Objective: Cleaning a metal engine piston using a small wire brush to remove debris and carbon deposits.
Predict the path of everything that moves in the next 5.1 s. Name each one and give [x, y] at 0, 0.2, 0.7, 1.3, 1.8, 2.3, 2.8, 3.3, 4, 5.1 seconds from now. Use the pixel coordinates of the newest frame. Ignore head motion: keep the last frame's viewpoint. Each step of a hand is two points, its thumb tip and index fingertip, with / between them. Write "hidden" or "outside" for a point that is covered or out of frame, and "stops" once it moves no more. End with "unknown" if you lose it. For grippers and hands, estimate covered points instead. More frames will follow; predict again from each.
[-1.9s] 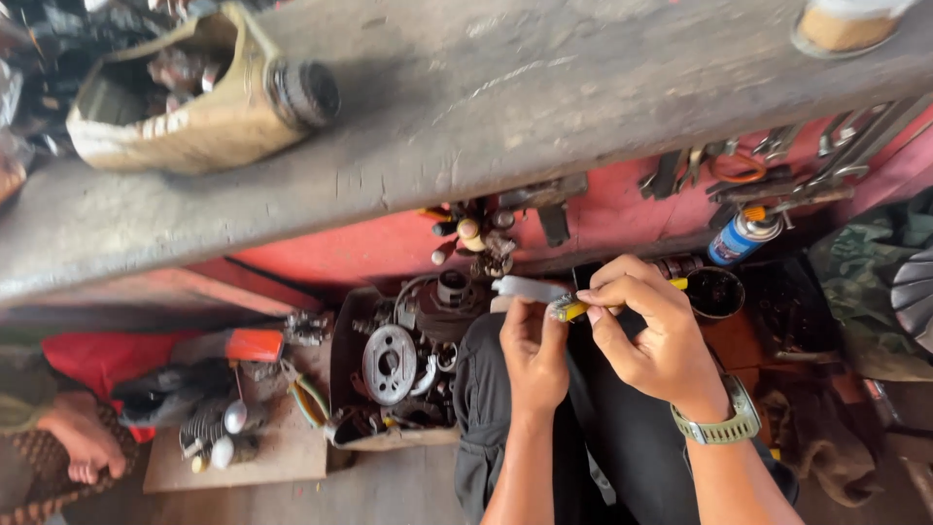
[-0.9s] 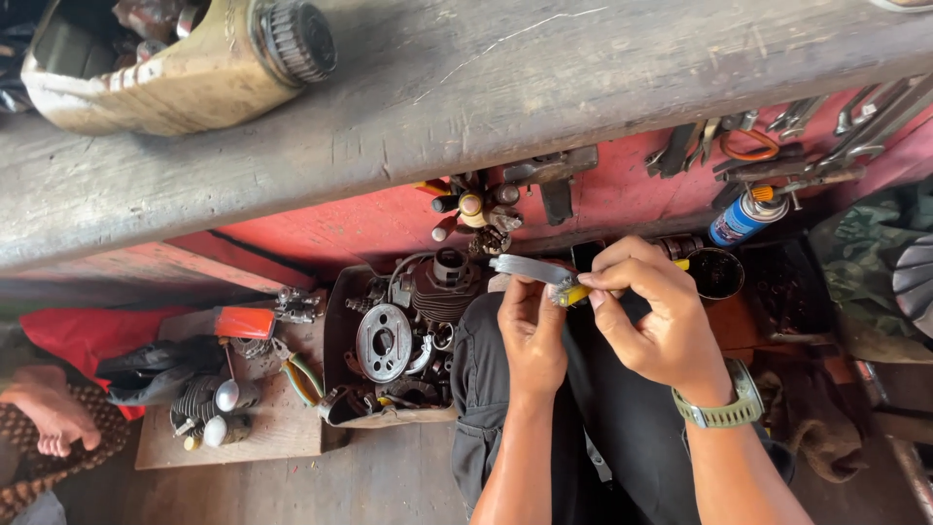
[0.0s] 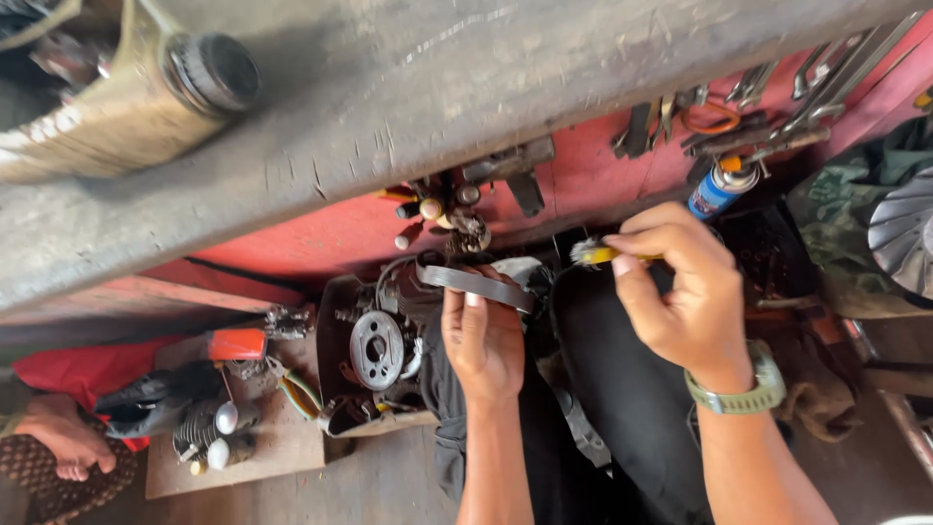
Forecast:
yellow wire brush: [624, 252] [670, 285] [689, 333] [653, 336] [645, 338] [622, 332] [616, 332] [628, 333] [716, 270] [532, 184]
curved metal brake shoe: [475, 284] [443, 319] [454, 333] [482, 352] [477, 351] [437, 344] [452, 353] stops
metal engine piston: hidden [552, 400] [552, 400] [552, 400] [552, 400] [552, 400] [552, 400] [544, 393] [539, 391] [479, 251]
left hand: [475, 296]/[478, 273] [442, 333]/[443, 308] [455, 345]/[453, 341] [498, 357]/[499, 355] [492, 354]/[492, 354] [447, 344]/[437, 347] [469, 342]/[436, 360] [595, 407]/[540, 366] [563, 390]/[535, 344] [436, 196]/[519, 190]
right hand: [622, 250]/[616, 249] [677, 289]/[673, 277] [692, 340]/[685, 335] [649, 344]/[644, 339] [638, 346]/[629, 339] [611, 336]/[606, 335] [606, 334]/[604, 331] [616, 335]/[612, 334] [717, 275]/[717, 242] [510, 220]/[494, 190]

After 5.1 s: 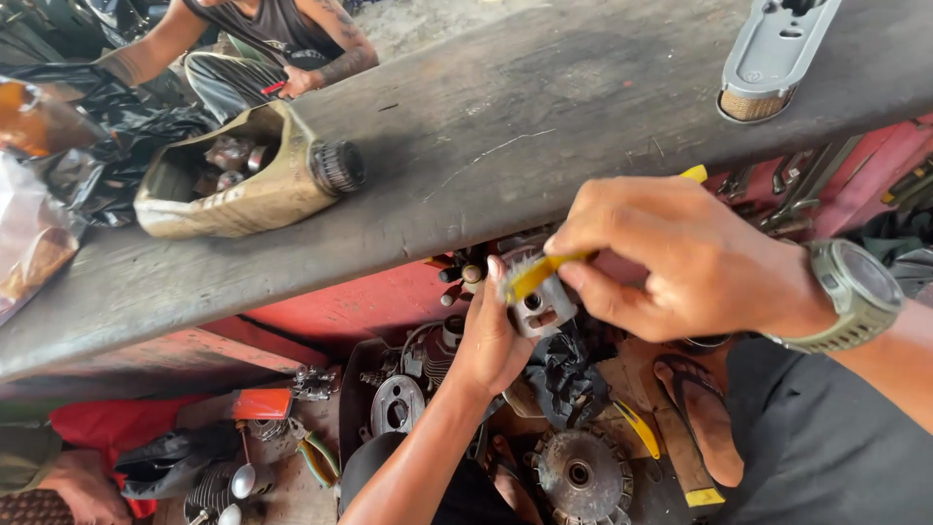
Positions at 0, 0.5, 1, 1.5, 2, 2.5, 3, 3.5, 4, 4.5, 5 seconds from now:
yellow wire brush: [583, 245] [599, 277] [613, 273] [600, 283] [601, 275] [597, 295] [604, 273] [596, 304] [607, 277] [599, 300] [608, 278]
metal engine piston: [536, 296] [542, 272] [559, 285] [550, 293] [555, 295] [555, 298] stops
left hand: [492, 261]/[554, 259] [574, 316]/[551, 281] [604, 337]/[567, 295] [600, 342]/[563, 298] [601, 345]/[568, 300] stops
right hand: [568, 268]/[558, 248] [591, 289]/[581, 286] [601, 288]/[591, 286] [586, 302]/[579, 304] [591, 289]/[581, 291] [588, 315]/[584, 320] [589, 289]/[586, 291] [588, 320]/[587, 325] [590, 294]/[589, 298] [590, 315]/[585, 323] [592, 297]/[587, 298]

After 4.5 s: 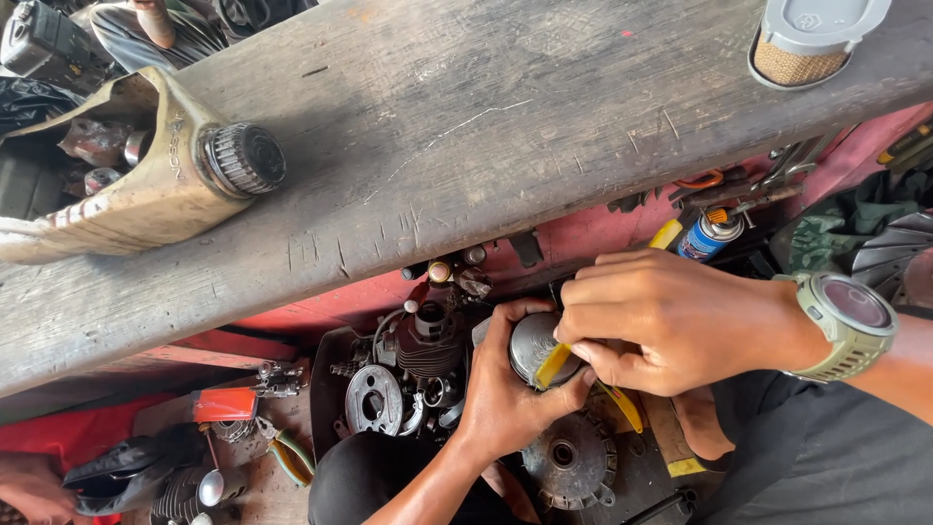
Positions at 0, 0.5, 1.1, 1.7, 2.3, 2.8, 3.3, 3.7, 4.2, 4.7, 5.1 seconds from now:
yellow wire brush: [589, 318] [599, 289] [598, 296] [594, 324] [595, 314] [595, 308] [601, 301] [598, 313] [592, 308] [599, 302] [594, 324]
right hand: [579, 338]/[573, 345] [580, 313]/[574, 314] [578, 318]/[581, 324] [576, 348]/[588, 356] [576, 340]/[577, 344] [571, 338]/[571, 340] [576, 327]/[579, 330] [574, 337]/[573, 343] [570, 334]/[570, 336] [577, 327]/[578, 332] [578, 352]/[573, 352]

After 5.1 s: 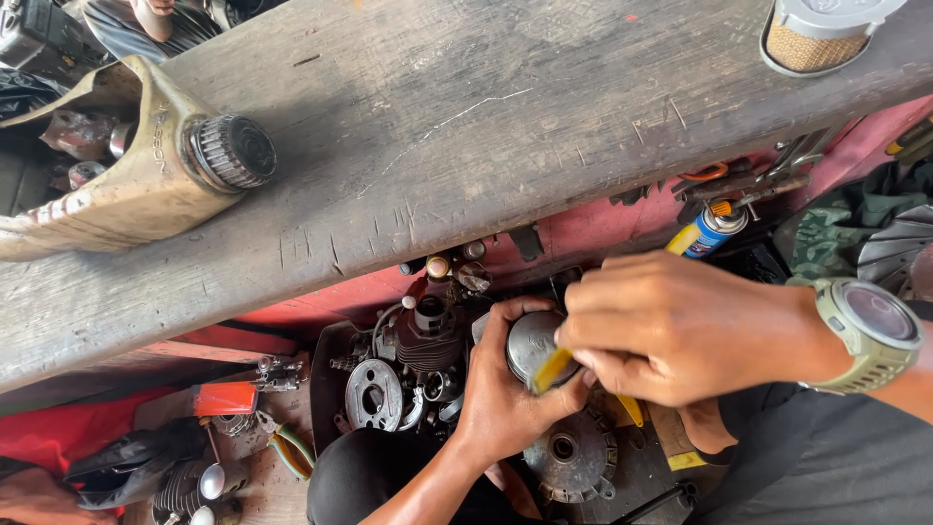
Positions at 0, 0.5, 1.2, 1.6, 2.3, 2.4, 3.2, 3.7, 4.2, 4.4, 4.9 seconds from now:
yellow wire brush: [595, 321] [599, 298] [601, 298] [601, 295] [603, 299] [601, 308] [597, 336] [600, 314] [603, 312] [599, 320] [601, 300]
right hand: [578, 349]/[574, 349] [571, 325]/[575, 328] [574, 324]/[582, 327] [581, 314]/[588, 321] [575, 328]/[582, 329] [577, 334]/[585, 337] [578, 361]/[588, 367] [573, 342]/[582, 341] [577, 338]/[588, 339] [575, 349]/[586, 350] [576, 324]/[582, 329]

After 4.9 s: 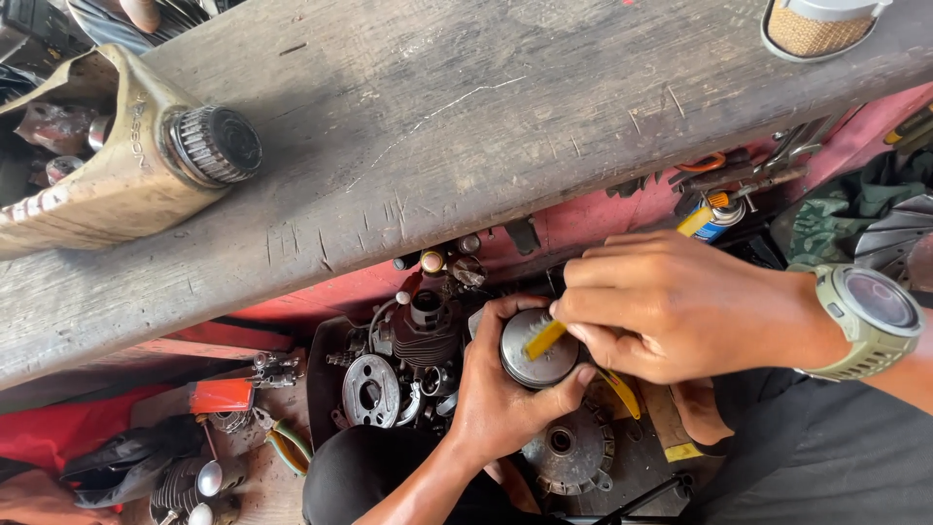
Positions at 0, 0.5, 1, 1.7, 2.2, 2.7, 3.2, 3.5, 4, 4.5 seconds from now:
yellow wire brush: [598, 295] [592, 335] [601, 339] [615, 306] [613, 324] [604, 325] [605, 320] [602, 323] [596, 315] [595, 325]
metal engine piston: [538, 347] [537, 348] [556, 356] [568, 339] [565, 341] [564, 349] stops
left hand: [588, 373]/[540, 307] [581, 379]/[542, 308] [596, 395]/[559, 319] [605, 355]/[570, 313] [604, 361]/[567, 315] [601, 370]/[566, 322] [596, 371]/[563, 330] [595, 369]/[560, 327] [599, 373]/[565, 326] [592, 374]/[559, 319]
right hand: [572, 319]/[578, 324] [575, 356]/[576, 363] [588, 364]/[581, 364] [606, 321]/[595, 317] [611, 344]/[603, 343] [597, 343]/[589, 340] [591, 333]/[585, 332] [588, 334]/[581, 333] [580, 324]/[576, 327] [584, 338]/[577, 337]

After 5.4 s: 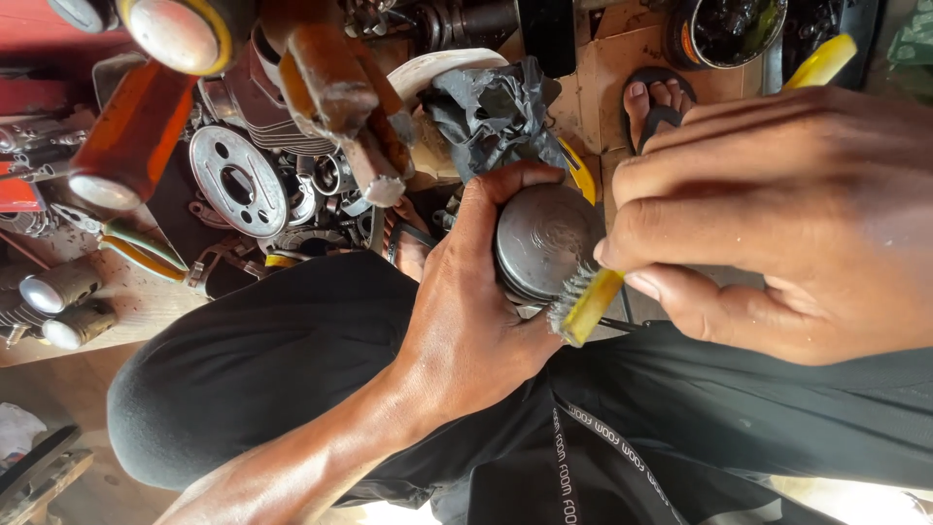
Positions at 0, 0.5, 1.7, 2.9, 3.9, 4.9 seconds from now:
yellow wire brush: [663, 230] [670, 202] [646, 171] [631, 184] [626, 198] [625, 198]
metal engine piston: [548, 244] [547, 228] [528, 208] [527, 205] [535, 212] [535, 215]
left hand: [618, 287]/[553, 180] [607, 264]/[549, 171] [582, 236]/[531, 150] [592, 219]/[530, 145] [589, 215]/[538, 159] [592, 221]/[540, 158]
right hand: [632, 256]/[620, 257] [653, 220]/[635, 214] [624, 206]/[616, 201] [616, 220]/[616, 223] [604, 239]/[612, 243] [592, 234]/[608, 232]

